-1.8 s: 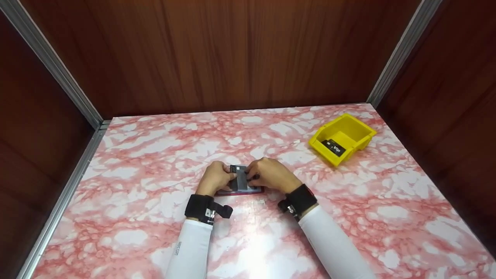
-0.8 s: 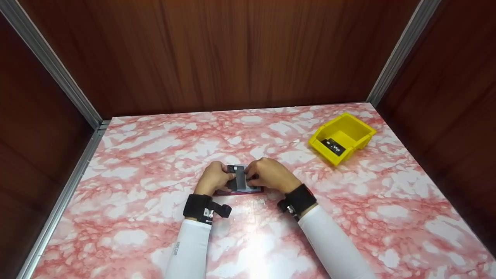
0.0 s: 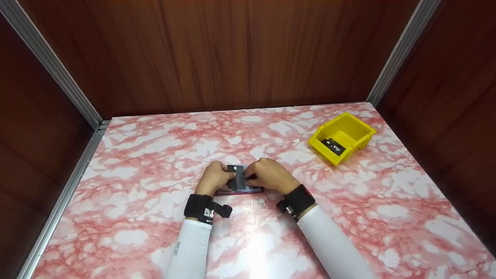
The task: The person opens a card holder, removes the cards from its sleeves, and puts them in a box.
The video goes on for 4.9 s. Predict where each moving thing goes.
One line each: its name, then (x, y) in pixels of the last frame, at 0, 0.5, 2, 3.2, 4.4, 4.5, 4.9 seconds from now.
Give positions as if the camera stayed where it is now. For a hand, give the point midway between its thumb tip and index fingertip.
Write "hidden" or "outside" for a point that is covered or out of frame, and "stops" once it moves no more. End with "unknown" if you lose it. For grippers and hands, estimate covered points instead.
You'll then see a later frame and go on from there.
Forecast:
black card with chip: (236, 177) (234, 177) (228, 172) (238, 163) (250, 148) (265, 142) (323, 121)
left hand: (237, 174) (235, 173) (229, 166) (240, 156) stops
right hand: (249, 180) (248, 179) (249, 178) (250, 163) (259, 148) unknown

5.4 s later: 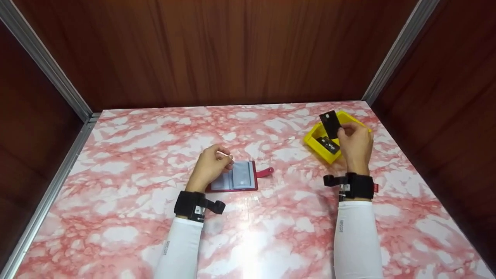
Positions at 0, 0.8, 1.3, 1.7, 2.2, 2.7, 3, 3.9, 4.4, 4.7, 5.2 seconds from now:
black card with chip: (332, 125) (331, 131) (327, 139) (327, 138) (326, 140) (325, 141) (325, 142) (330, 145) stops
left hand: (235, 154) (234, 153) (234, 154) (234, 153) (234, 154) (234, 154) (233, 153) (231, 155) (227, 167) (227, 170) (225, 171)
right hand: (345, 124) (345, 130) (340, 132) (338, 132) (333, 134) (332, 138) (333, 139) (276, 143) (255, 166) (252, 170) (248, 173)

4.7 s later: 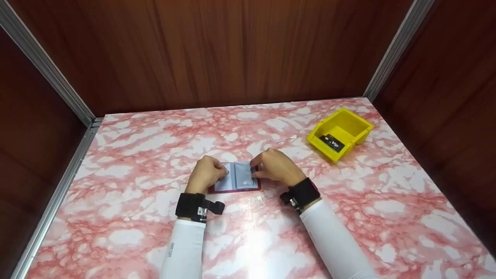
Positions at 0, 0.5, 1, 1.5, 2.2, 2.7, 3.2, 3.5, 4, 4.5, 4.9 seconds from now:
left hand: (229, 171) (228, 172) (227, 173) (225, 168) (216, 164) (225, 164) (233, 168) (235, 170) stops
right hand: (254, 170) (250, 173) (242, 177) (236, 172) (235, 185) (247, 172) (258, 168) (256, 171) stops

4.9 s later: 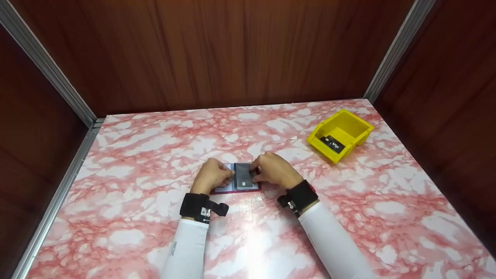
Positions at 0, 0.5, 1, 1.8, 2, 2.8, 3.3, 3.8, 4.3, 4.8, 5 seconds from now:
black card with chip: (243, 175) (241, 175) (239, 175) (238, 175) (238, 175) (235, 175) (233, 176) (232, 175) (231, 175) (228, 175) (225, 174)

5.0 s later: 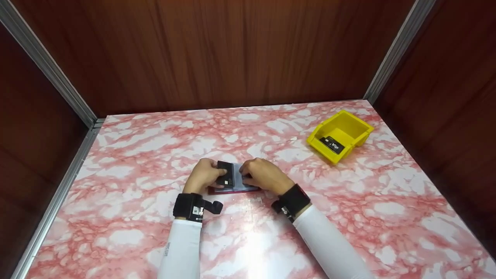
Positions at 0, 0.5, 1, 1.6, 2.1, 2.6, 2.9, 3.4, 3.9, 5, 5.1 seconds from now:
black card with chip: (225, 174) (220, 171) (231, 168) (235, 164) (239, 160) (251, 149) (274, 135) (329, 126) (328, 136) stops
left hand: (228, 168) (223, 165) (232, 162) (236, 158) (240, 156) (240, 157) (239, 161) (238, 167) stops
right hand: (246, 175) (248, 175) (248, 168) (247, 161) (249, 158) (262, 148) (286, 134) (340, 122) (339, 132) stops

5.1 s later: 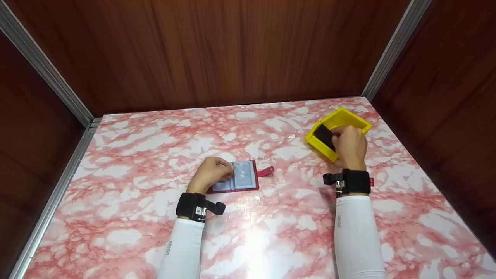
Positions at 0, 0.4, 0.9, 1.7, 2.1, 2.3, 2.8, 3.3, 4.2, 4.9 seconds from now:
right hand: (338, 131) (336, 131) (331, 133) (333, 133) (335, 132) (336, 129) (325, 118) (263, 156) (252, 172) (245, 176)

